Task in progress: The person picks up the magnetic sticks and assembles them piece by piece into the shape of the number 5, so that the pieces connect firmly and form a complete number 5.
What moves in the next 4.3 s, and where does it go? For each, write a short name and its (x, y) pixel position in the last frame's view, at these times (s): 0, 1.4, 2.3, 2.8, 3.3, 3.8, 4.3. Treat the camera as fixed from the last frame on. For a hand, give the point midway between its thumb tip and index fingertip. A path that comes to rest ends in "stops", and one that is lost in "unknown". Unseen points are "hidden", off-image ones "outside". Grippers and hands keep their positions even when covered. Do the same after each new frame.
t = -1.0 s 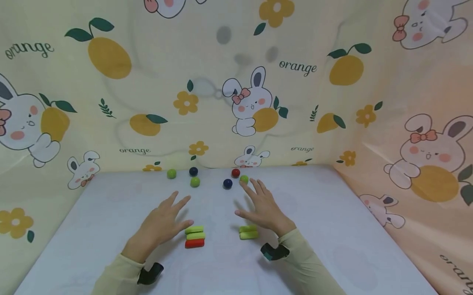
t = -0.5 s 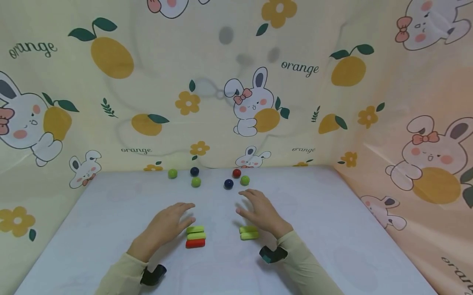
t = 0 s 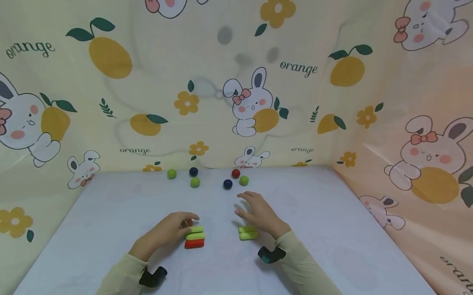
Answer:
light green magnetic stick: (195, 229) (204, 214) (207, 211) (207, 211) (207, 210) (207, 209) (211, 217)
dark blue magnetic ball: (228, 184) (228, 184) (227, 185) (234, 193) (235, 195) (234, 197) (236, 207)
left hand: (200, 226) (209, 214) (212, 211) (213, 211) (213, 211) (212, 210) (217, 217)
right hand: (240, 204) (236, 196) (229, 187) (234, 194) (236, 196) (235, 197) (236, 206)

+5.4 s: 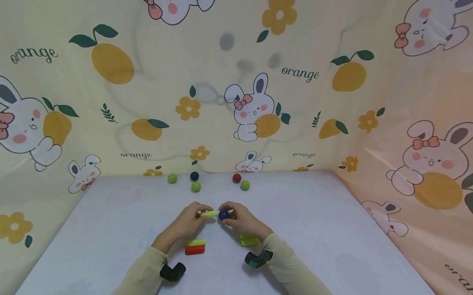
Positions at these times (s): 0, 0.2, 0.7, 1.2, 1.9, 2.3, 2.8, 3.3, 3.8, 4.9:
light green magnetic stick: (209, 214) (209, 214) (210, 215) (211, 215) (222, 211) stops
dark blue magnetic ball: (223, 215) (223, 215) (223, 215) (226, 215) (235, 210) stops
left hand: (215, 214) (215, 215) (215, 215) (216, 215) (214, 212) (203, 203) (191, 196) (181, 186) (178, 179) (181, 187)
right hand: (225, 216) (224, 216) (224, 216) (226, 215) (236, 211) stops

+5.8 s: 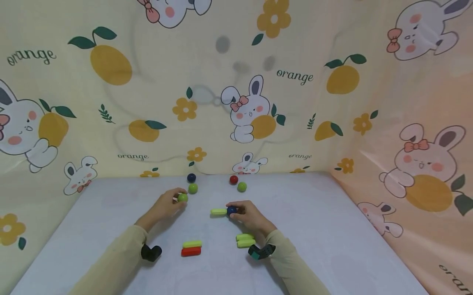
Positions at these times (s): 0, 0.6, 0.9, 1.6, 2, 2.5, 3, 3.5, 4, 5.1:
green magnetic ball: (183, 198) (194, 207) (198, 209) (206, 212) (205, 213) (207, 211) stops
left hand: (191, 198) (202, 208) (207, 210) (214, 213) (214, 212) (213, 210) (209, 209) (203, 213) (200, 221) (201, 240)

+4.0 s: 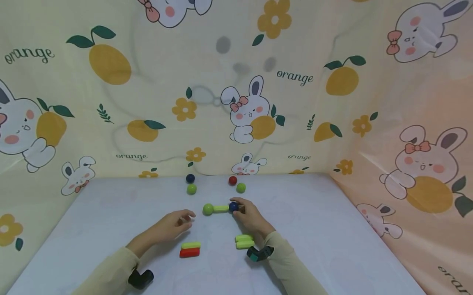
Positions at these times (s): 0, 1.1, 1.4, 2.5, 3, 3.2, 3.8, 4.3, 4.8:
light green magnetic stick: (191, 245) (191, 245) (191, 245) (194, 235) (201, 229) (202, 229) (206, 223) stops
left hand: (199, 222) (200, 241) (200, 244) (203, 236) (210, 228) (211, 226) (212, 221) stops

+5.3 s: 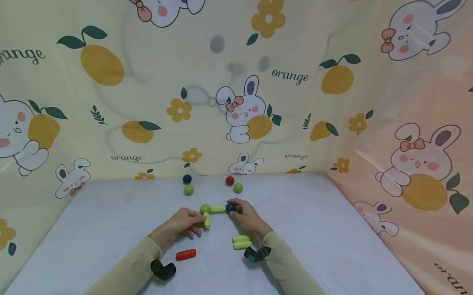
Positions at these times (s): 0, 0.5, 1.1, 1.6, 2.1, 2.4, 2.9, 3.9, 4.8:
green magnetic ball: (238, 188) (238, 188) (238, 188) (238, 188) (238, 187) (238, 189) (237, 188) (231, 203) (210, 229)
right hand: (233, 207) (232, 206) (243, 196) (247, 188) (242, 187) (241, 189) (240, 188) (233, 203) (214, 230)

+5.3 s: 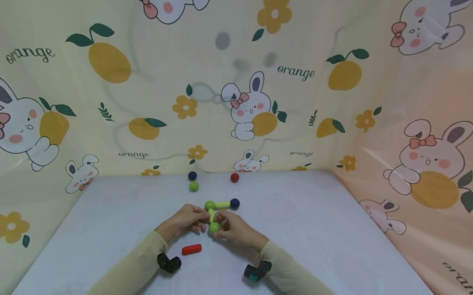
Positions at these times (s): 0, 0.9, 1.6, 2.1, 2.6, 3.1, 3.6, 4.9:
red magnetic stick: (191, 249) (191, 249) (191, 249) (191, 249) (191, 249) (191, 249) (191, 249) (210, 253)
left hand: (215, 215) (214, 214) (212, 216) (218, 223) (217, 225) stops
right hand: (217, 228) (217, 226) (217, 225) (225, 216) (232, 209) (216, 232) (202, 251) (214, 252)

